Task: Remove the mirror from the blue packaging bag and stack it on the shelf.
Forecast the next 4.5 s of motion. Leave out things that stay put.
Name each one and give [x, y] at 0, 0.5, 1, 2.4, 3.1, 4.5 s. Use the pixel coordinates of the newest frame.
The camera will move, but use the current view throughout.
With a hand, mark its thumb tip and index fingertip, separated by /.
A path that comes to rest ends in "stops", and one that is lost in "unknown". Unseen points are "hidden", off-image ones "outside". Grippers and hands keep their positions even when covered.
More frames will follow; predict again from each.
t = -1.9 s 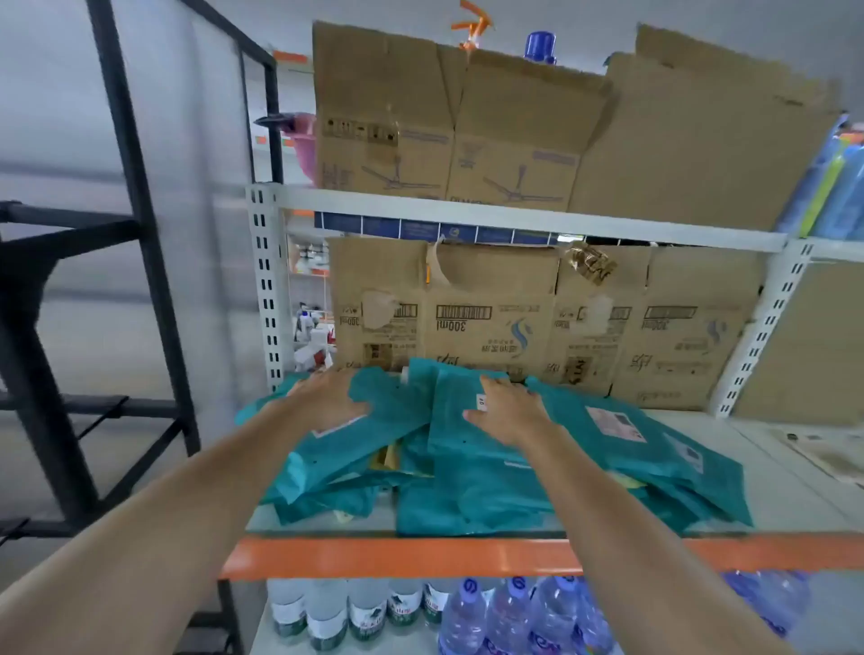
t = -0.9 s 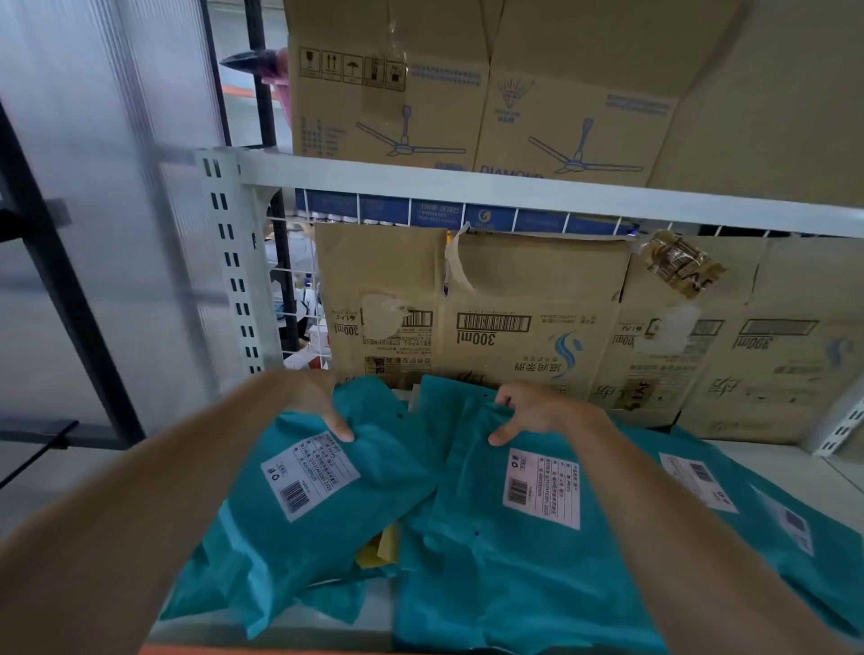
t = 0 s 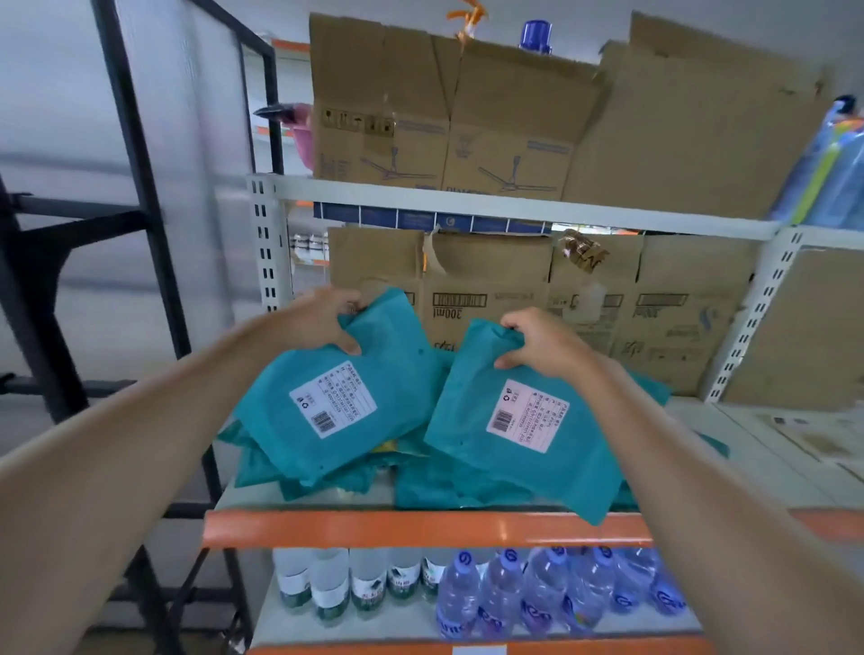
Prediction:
teal packaged mirror with blue rim: [344, 394] [434, 420] [623, 449] outside outside outside
teal packaged mirror with orange rim: [533, 421] [672, 507] outside outside outside outside
left hand: [360, 359]/[358, 327] [461, 382]/[472, 350] [639, 406]/[645, 378] outside outside outside
right hand: [490, 366]/[501, 352] [608, 427]/[619, 402] [788, 444]/[785, 412] outside outside outside

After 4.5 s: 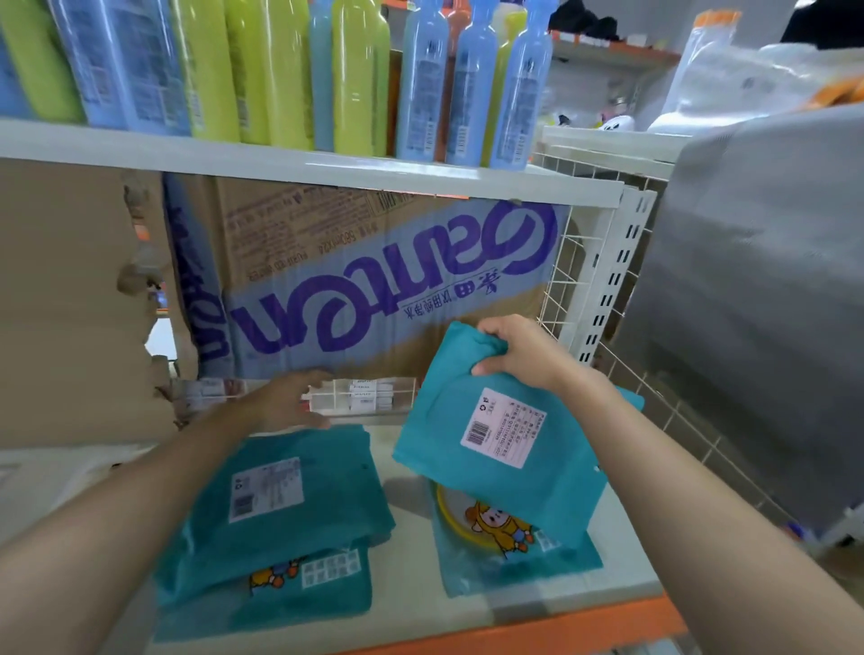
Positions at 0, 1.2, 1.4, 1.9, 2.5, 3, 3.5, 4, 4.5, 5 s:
teal packaged mirror with orange rim: [506, 435] [454, 360] [468, 361] [478, 408] [462, 350] [484, 417] [497, 482] [495, 493] [498, 495] [500, 500]
left hand: [335, 427]/[338, 379] [415, 333]/[410, 340] [402, 309]/[396, 349] [438, 376]/[442, 361] [395, 360]/[386, 348] [441, 449]/[421, 410] [459, 518]/[435, 484] [465, 527]/[444, 515] [489, 532]/[455, 487] [499, 540]/[469, 485]
right hand: [470, 375]/[473, 358] [502, 422]/[499, 401] [515, 381]/[515, 371] [512, 370]/[513, 367] [526, 447]/[528, 412] [534, 418]/[539, 400] [543, 473]/[542, 443] [530, 464]/[527, 439] [540, 478]/[538, 458] [541, 482]/[538, 465]

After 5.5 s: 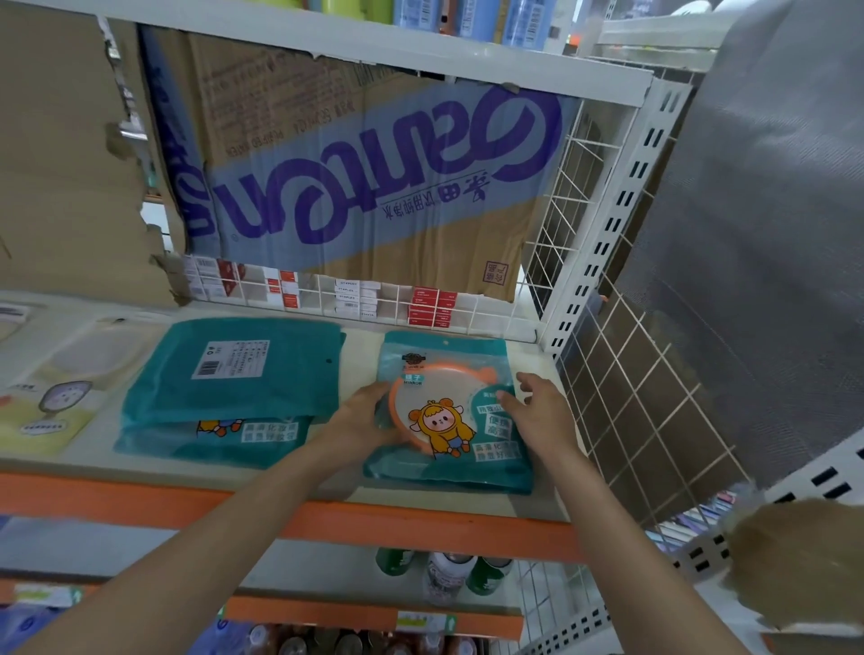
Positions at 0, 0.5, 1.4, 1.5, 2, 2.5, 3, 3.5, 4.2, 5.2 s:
teal packaged mirror with blue rim: [236, 369] [236, 369] [217, 354] [212, 334] [208, 245] [222, 226] [230, 200] [251, 200] [219, 232] [244, 351]
left hand: [427, 436]/[415, 396] [266, 356]/[274, 318] [190, 333]/[215, 295] [186, 312]/[209, 270] [153, 230]/[208, 183] [193, 222]/[214, 206] [172, 193]/[179, 170] [197, 186]/[202, 162] [198, 247]/[215, 213] [179, 323]/[197, 270]
right hand: [498, 387]/[513, 369] [357, 355]/[370, 333] [298, 335]/[297, 330] [285, 307]/[283, 298] [238, 198]/[233, 189] [267, 160]/[260, 151] [275, 275]/[275, 247] [293, 239]/[306, 234] [200, 314]/[220, 265] [263, 379]/[310, 335]

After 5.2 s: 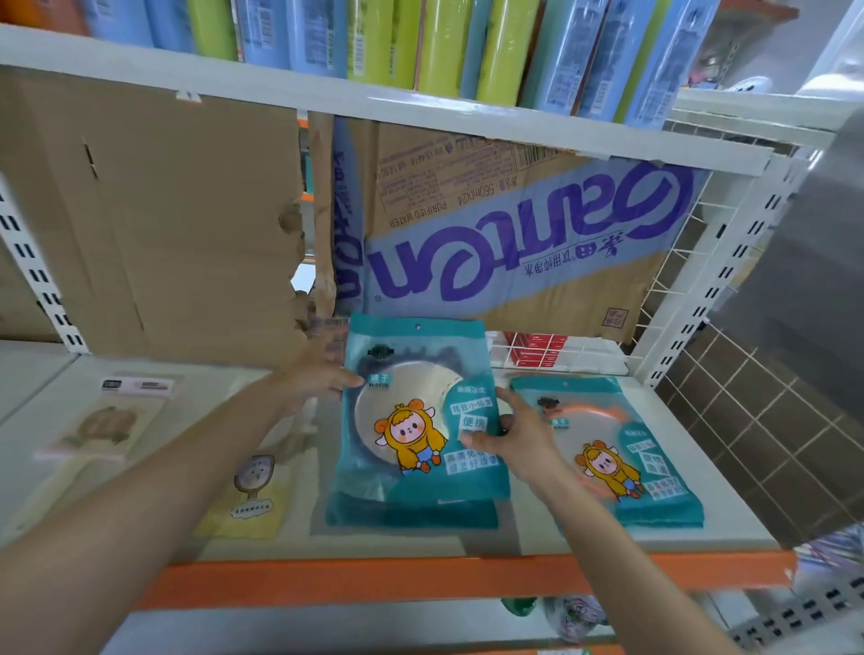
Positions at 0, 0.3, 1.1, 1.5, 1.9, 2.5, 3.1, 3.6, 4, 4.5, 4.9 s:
teal packaged mirror with blue rim: [419, 412] [414, 440] [412, 448] stops
left hand: [367, 391]/[360, 335] [362, 417]/[360, 367] [366, 434]/[349, 388] [371, 433]/[353, 392] [375, 438]/[362, 394] [332, 413]/[329, 356] [111, 482]/[98, 411] outside outside outside outside
right hand: [460, 440]/[480, 392] [451, 464]/[467, 425] [446, 462]/[462, 457] [448, 462]/[467, 452] [452, 465]/[467, 450] [422, 424]/[442, 372] [231, 458]/[250, 387] outside outside outside outside

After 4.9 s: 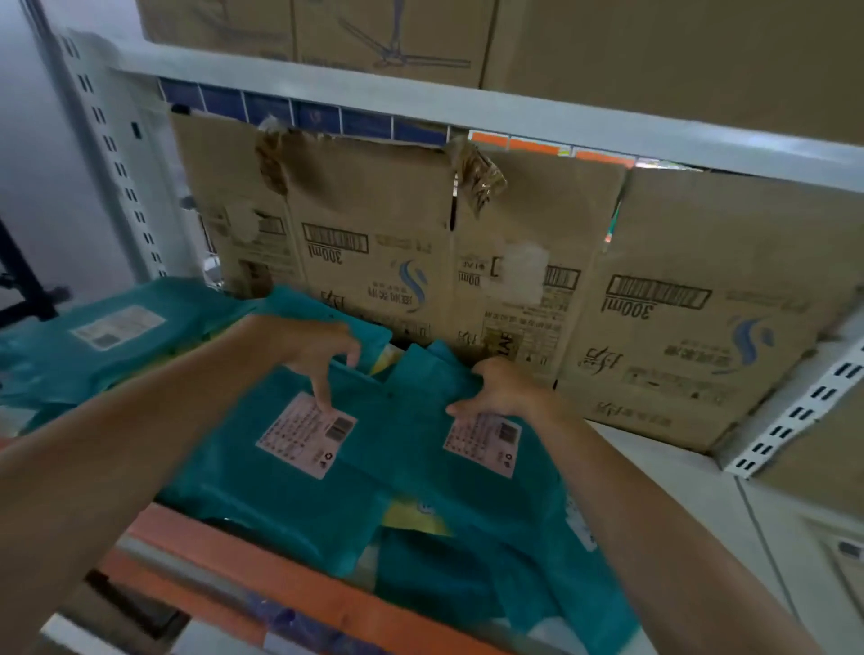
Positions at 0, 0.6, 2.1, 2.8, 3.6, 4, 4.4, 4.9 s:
teal packaged mirror with white label: [290, 456] [274, 461] outside outside outside outside outside outside
teal packaged mirror with orange rim: [466, 452] [463, 452] outside outside outside outside outside outside
left hand: [330, 413]/[351, 370] [325, 428]/[342, 380] outside outside outside outside outside outside
right hand: [442, 409]/[472, 378] [460, 395]/[480, 363] outside outside outside outside outside outside

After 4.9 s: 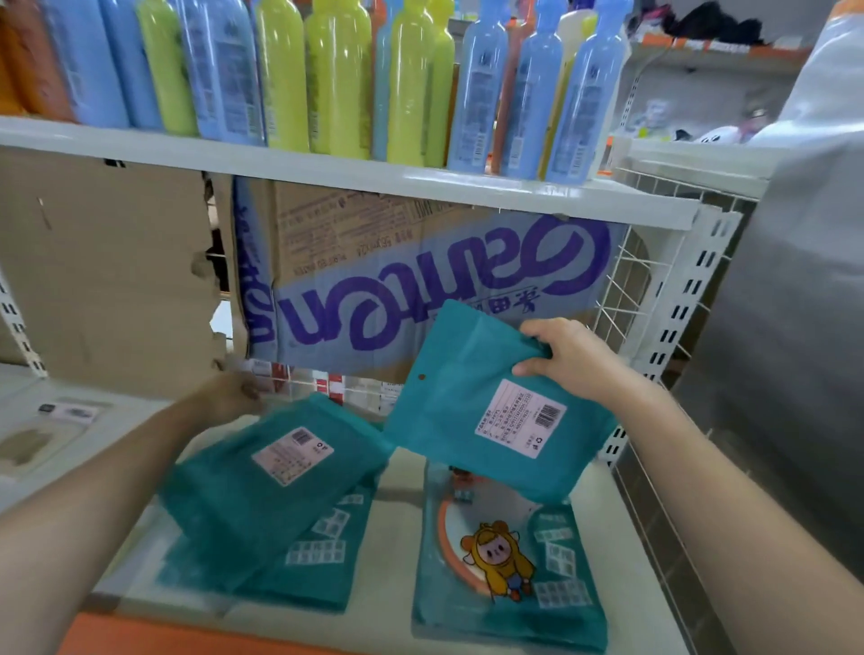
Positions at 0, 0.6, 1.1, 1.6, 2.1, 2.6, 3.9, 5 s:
teal packaged mirror with orange rim: [502, 402] [451, 390] [407, 354] [456, 362] [427, 376] [420, 421] [503, 518] [503, 536]
left hand: [256, 401]/[269, 396] [432, 315]/[437, 306] [407, 283]/[411, 280] [398, 299]/[372, 302] [440, 354]/[430, 355] [399, 415]/[402, 391] [471, 480]/[465, 439] [462, 490]/[456, 467]
right hand: [507, 369]/[518, 358] [456, 354]/[468, 337] [493, 405]/[490, 391] [527, 374]/[535, 388] [471, 408]/[473, 412] [421, 488]/[423, 476] [546, 561]/[562, 538] [549, 571]/[559, 555]

